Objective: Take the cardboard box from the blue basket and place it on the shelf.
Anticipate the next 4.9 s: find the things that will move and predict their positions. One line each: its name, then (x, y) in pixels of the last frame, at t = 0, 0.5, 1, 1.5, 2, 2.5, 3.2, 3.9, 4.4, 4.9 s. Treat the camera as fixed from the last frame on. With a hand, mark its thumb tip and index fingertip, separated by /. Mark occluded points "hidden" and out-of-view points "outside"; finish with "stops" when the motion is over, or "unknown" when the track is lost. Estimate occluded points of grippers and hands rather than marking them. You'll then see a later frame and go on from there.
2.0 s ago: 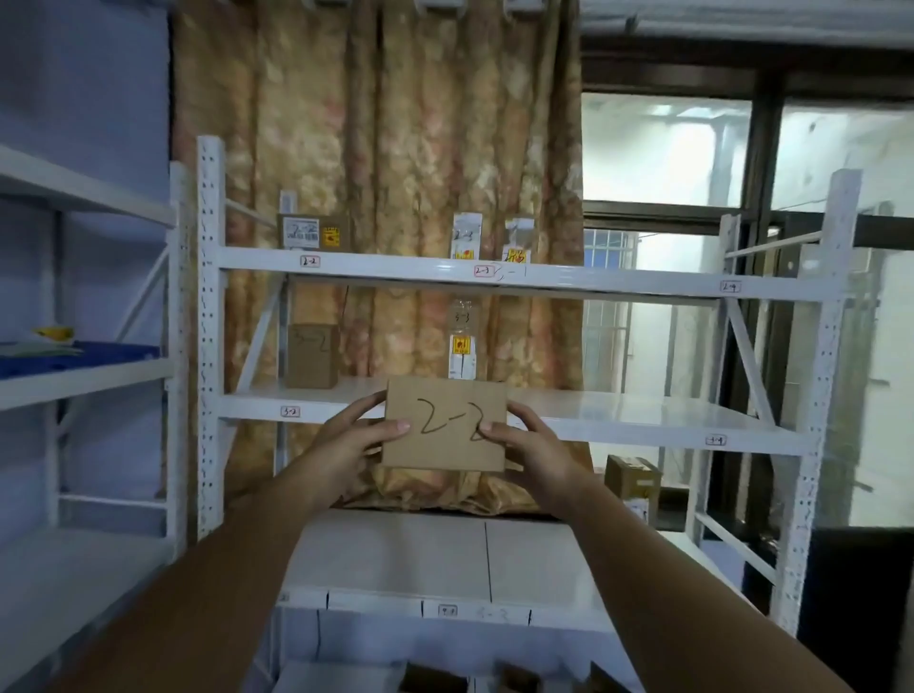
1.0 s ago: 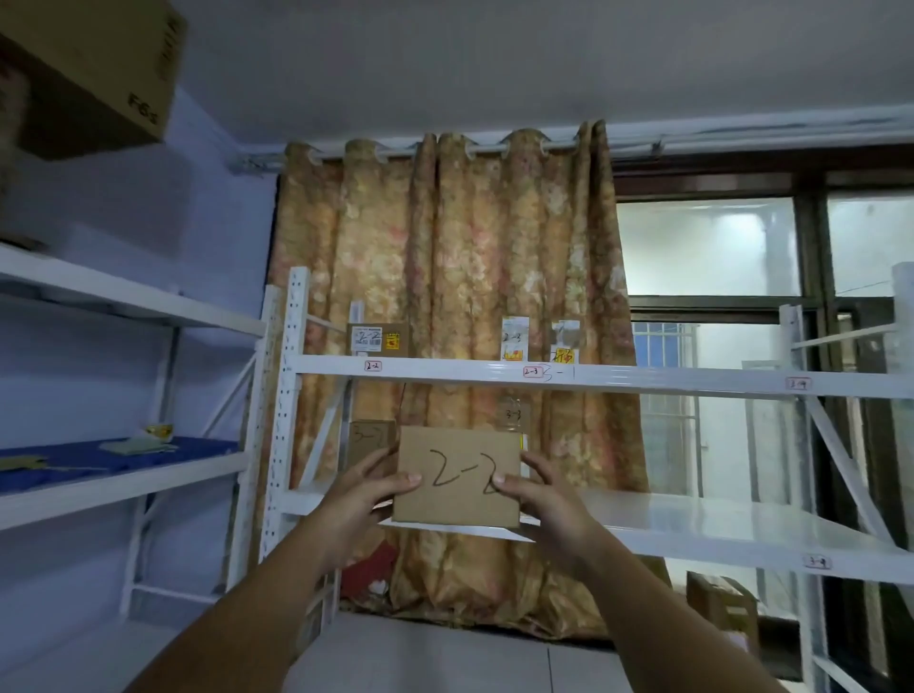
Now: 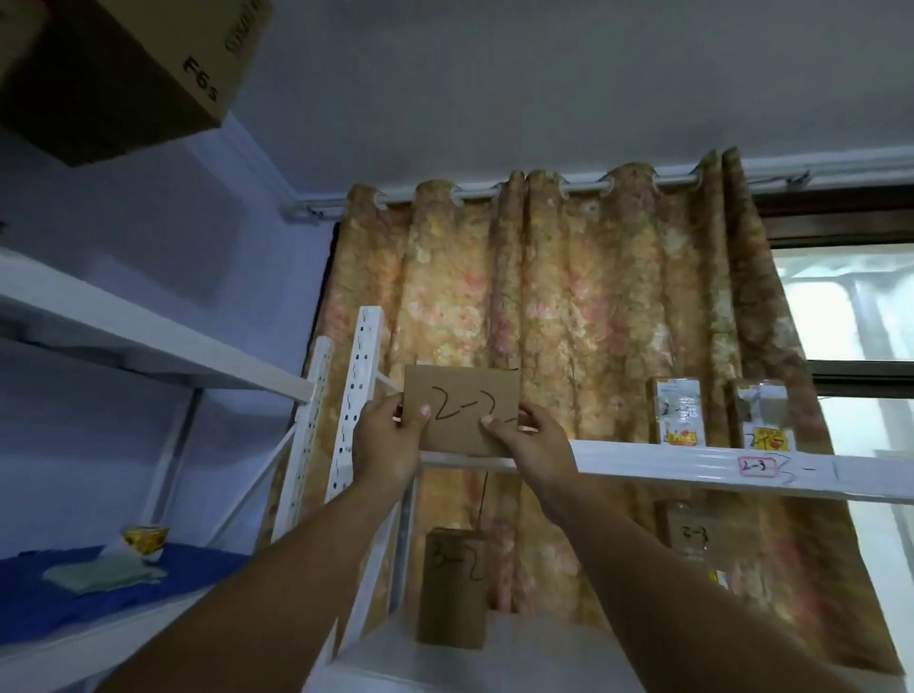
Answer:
left hand: (423, 403)/(420, 400) (438, 393)/(416, 377) (437, 420)/(428, 427) (451, 461)/(427, 455) (546, 556)/(511, 543) outside/(821, 684) outside unknown
right hand: (484, 416)/(502, 401) (477, 404)/(487, 399) (475, 422)/(478, 421) (472, 449)/(490, 440) (576, 548)/(598, 519) outside outside unknown

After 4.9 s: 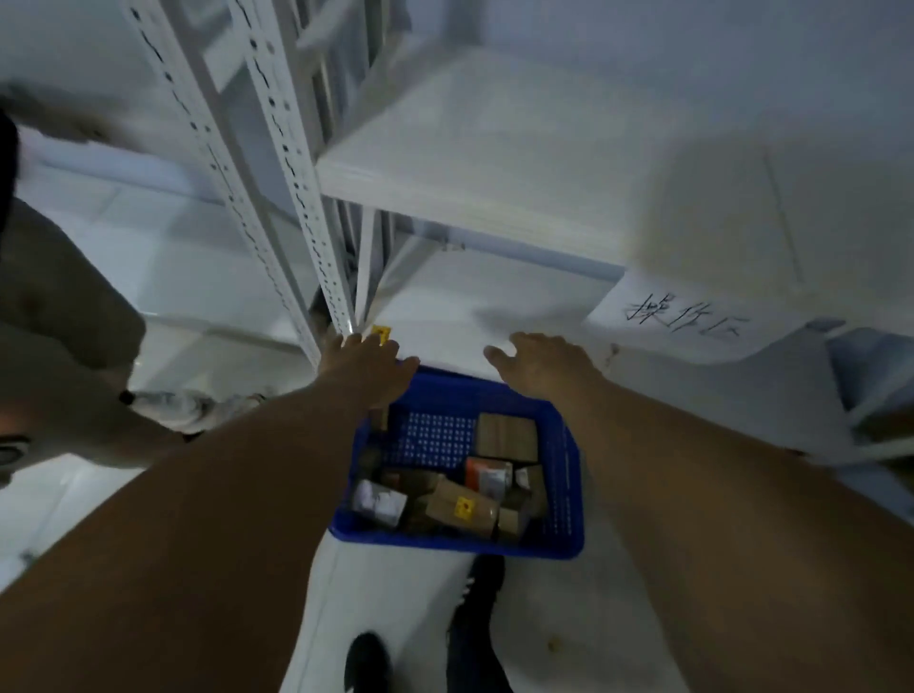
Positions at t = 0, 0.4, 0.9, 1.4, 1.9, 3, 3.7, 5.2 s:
small labelled cardboard box marked 2-3: (378, 502) (378, 502) (378, 502) (376, 511) (379, 511) (447, 319) hidden hidden
small labelled cardboard box marked 4-3: (413, 481) (413, 481) (413, 481) (411, 481) (414, 482) (521, 308) hidden hidden
left hand: (414, 356)/(390, 356) (415, 424)/(397, 440) (384, 482)/(366, 492) (376, 496)/(342, 523) (384, 492)/(355, 513) (463, 304)/(447, 297) unknown
right hand: (488, 343)/(516, 333) (476, 426)/(491, 433) (408, 474)/(420, 481) (382, 483)/(397, 468) (382, 485)/(399, 472) (532, 319)/(546, 303) unknown

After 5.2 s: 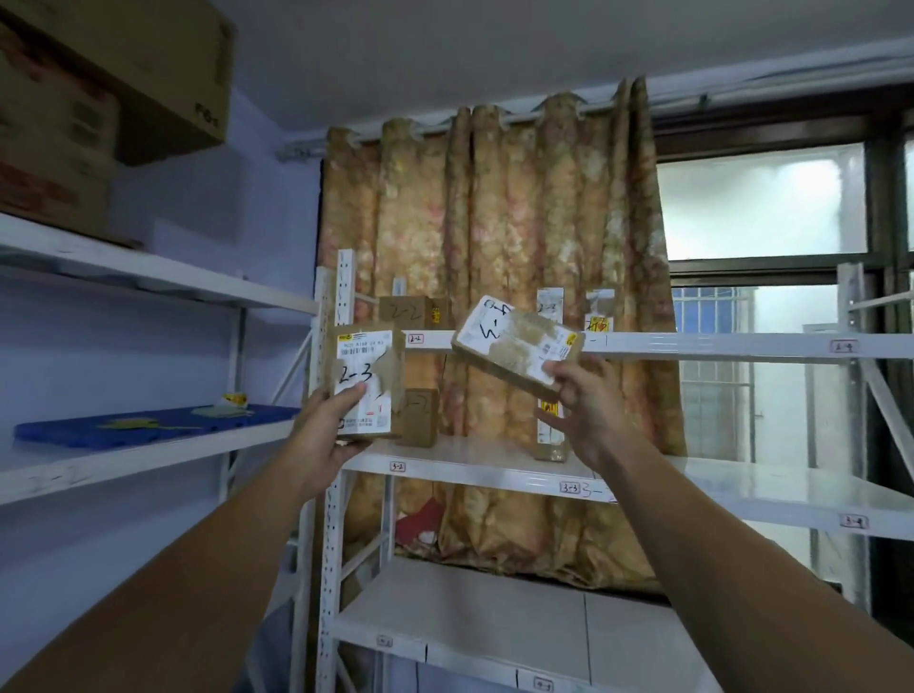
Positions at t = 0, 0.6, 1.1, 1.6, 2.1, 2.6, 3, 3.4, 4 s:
small labelled cardboard box marked 2-3: (367, 381) (425, 393) (513, 394) (548, 402) (631, 417) (611, 362) (582, 296) (583, 302) (576, 303)
small labelled cardboard box marked 4-3: (517, 347) (488, 396) (593, 397) (635, 386) (767, 412) (727, 356) (684, 295) stops
left hand: (367, 391)/(362, 387) (432, 398)/(407, 386) (526, 430)/(507, 393) (557, 437)/(524, 396) (648, 447)/(609, 416) (623, 384)/(596, 361) (594, 314)/(566, 300) (594, 315)/(566, 303) (582, 323)/(551, 306)
right hand: (540, 370)/(566, 354) (497, 348)/(518, 352) (584, 394)/(601, 352) (627, 379)/(658, 361) (768, 404)/(785, 390) (728, 352)/(747, 339) (682, 292)/(702, 283) stops

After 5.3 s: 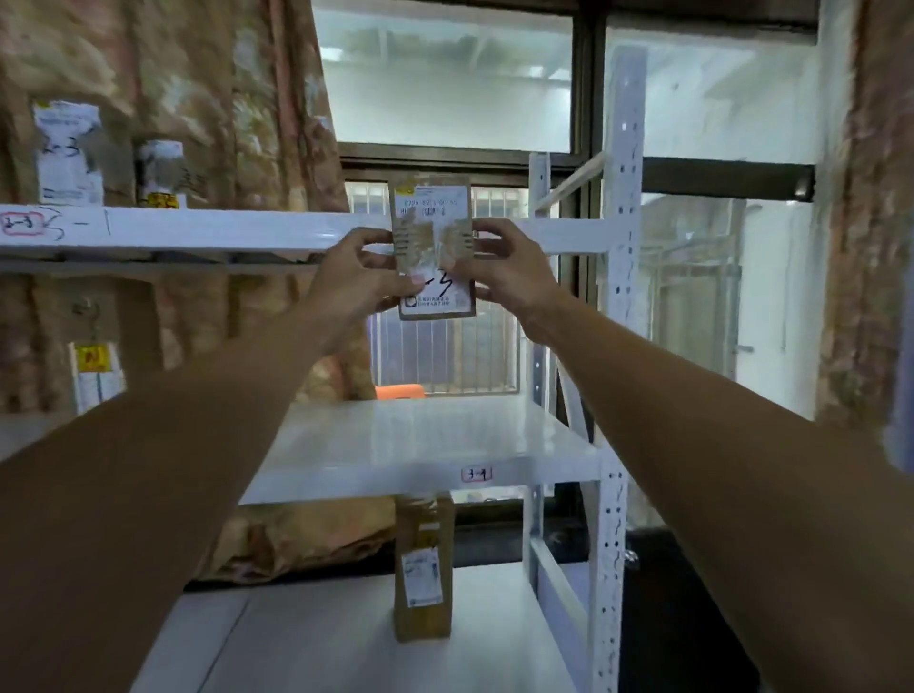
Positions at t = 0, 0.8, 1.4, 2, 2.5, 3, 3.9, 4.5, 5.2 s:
small labelled cardboard box marked 4-3: (433, 249) (441, 487) (184, 611) (10, 680) (102, 654) (136, 635) (145, 635) stops
left hand: (421, 289)/(399, 245) (417, 524)/(408, 471) (141, 676)/(158, 602) outside/(4, 657) outside/(103, 653) (123, 687)/(127, 638) (121, 671)/(121, 645) (59, 624)/(85, 608) outside
right hand: (440, 267)/(463, 230) (469, 521)/(478, 471) (194, 649)/(240, 583) outside/(60, 649) outside/(128, 648) (109, 675)/(163, 633) (146, 657)/(183, 636) (96, 629)/(149, 599) outside

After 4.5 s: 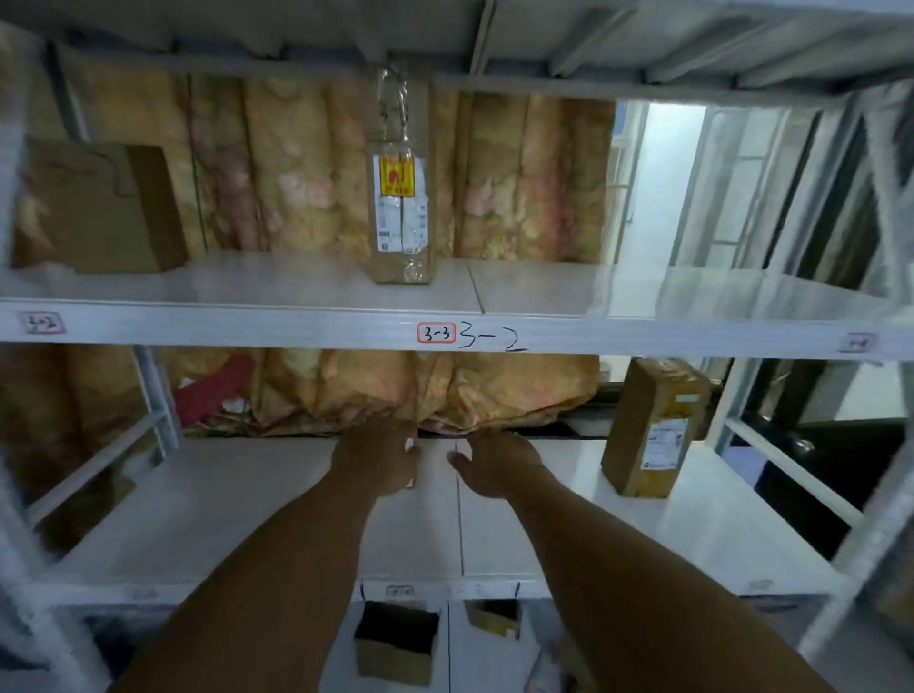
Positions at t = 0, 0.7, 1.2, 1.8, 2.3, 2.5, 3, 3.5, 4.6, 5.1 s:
left hand: (417, 444)/(410, 432) (512, 507)/(471, 473) unknown
right hand: (449, 452)/(468, 431) (627, 534)/(636, 448) unknown

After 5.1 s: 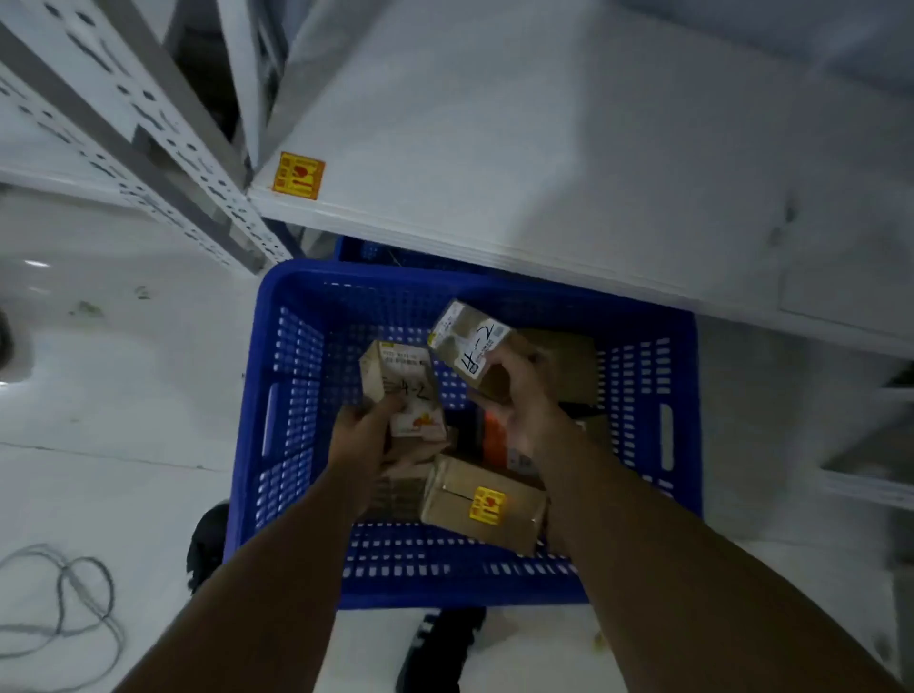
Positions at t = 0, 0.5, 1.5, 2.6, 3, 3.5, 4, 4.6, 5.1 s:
small cardboard box marked 4-2 with orange print: (403, 393) (845, 353) hidden hidden hidden hidden hidden hidden hidden
small cardboard box marked 4-2 in bold: (476, 347) outside hidden hidden hidden hidden hidden hidden hidden
left hand: (404, 403)/(389, 408) (880, 407)/(847, 415) unknown
right hand: (480, 360)/(504, 350) outside unknown

